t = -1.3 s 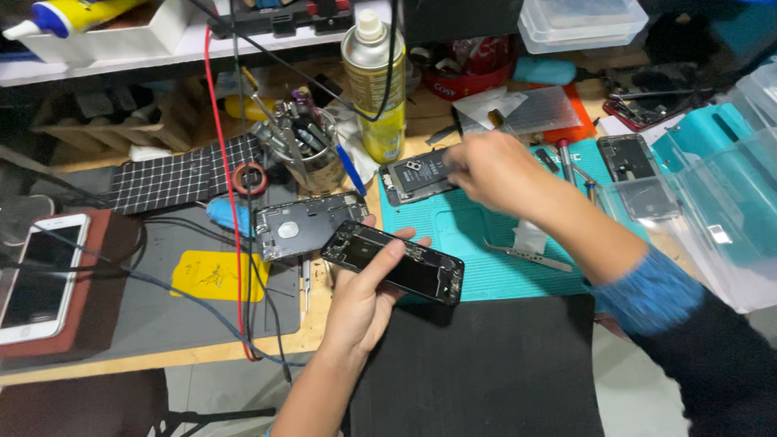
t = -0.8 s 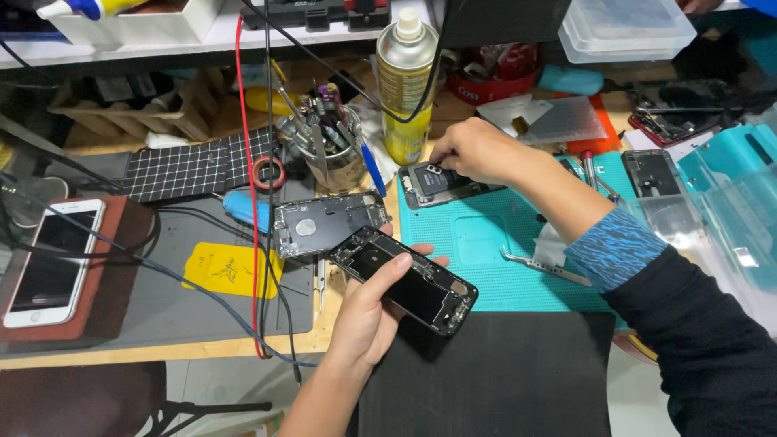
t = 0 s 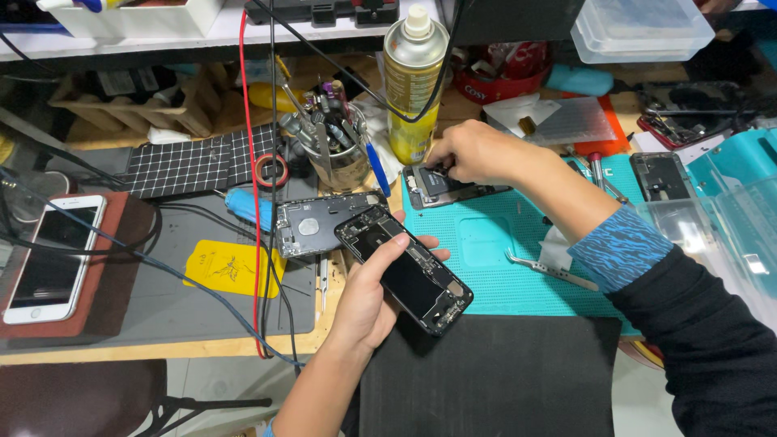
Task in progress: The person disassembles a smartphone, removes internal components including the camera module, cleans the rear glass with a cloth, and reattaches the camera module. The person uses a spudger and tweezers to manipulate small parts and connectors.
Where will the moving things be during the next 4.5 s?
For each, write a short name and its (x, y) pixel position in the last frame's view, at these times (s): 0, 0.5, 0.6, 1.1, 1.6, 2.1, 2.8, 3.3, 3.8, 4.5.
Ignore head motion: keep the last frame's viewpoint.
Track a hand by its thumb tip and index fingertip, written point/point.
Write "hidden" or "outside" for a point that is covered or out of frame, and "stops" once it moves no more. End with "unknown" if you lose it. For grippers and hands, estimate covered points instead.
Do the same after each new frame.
opened black smartphone chassis: (403, 269) (389, 258) (389, 259) (391, 281) (394, 291) (395, 291) (398, 293) (401, 294) (399, 296) (410, 295)
small dual-lens camera module: (436, 170) (431, 184) (431, 195) (440, 229) (447, 235) (448, 237) (483, 323) (479, 307) (505, 380) (460, 288)
left hand: (400, 238)/(406, 213) (391, 235)/(413, 206) (391, 239)/(415, 204) (392, 264)/(425, 226) (399, 274)/(431, 236) (400, 275)/(435, 239) (379, 248)/(423, 227) (383, 250)/(424, 230) (382, 252)/(417, 229) (446, 305)/(419, 225)
right hand: (454, 171)/(430, 162) (445, 195)/(435, 172) (444, 206)/(433, 182) (453, 243)/(440, 217) (460, 245)/(458, 223) (463, 243)/(464, 229) (501, 346)/(495, 295) (496, 324)/(494, 284) (527, 398)/(514, 350) (473, 300)/(482, 280)

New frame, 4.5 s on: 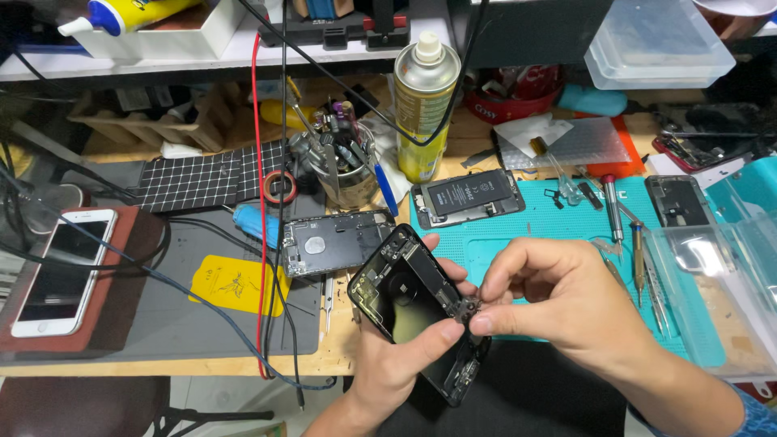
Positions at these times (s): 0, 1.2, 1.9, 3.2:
opened black smartphone chassis: (419, 314) (407, 306) (426, 324) (445, 329)
small dual-lens camera module: (470, 310) (472, 287) (474, 285) (446, 248)
left hand: (456, 326)/(429, 243) (422, 303)/(410, 234) (369, 264)/(448, 250) (403, 298)/(447, 284)
right hand: (483, 321)/(492, 301) (486, 301)/(493, 281) (501, 296)/(492, 286) (461, 271)/(455, 258)

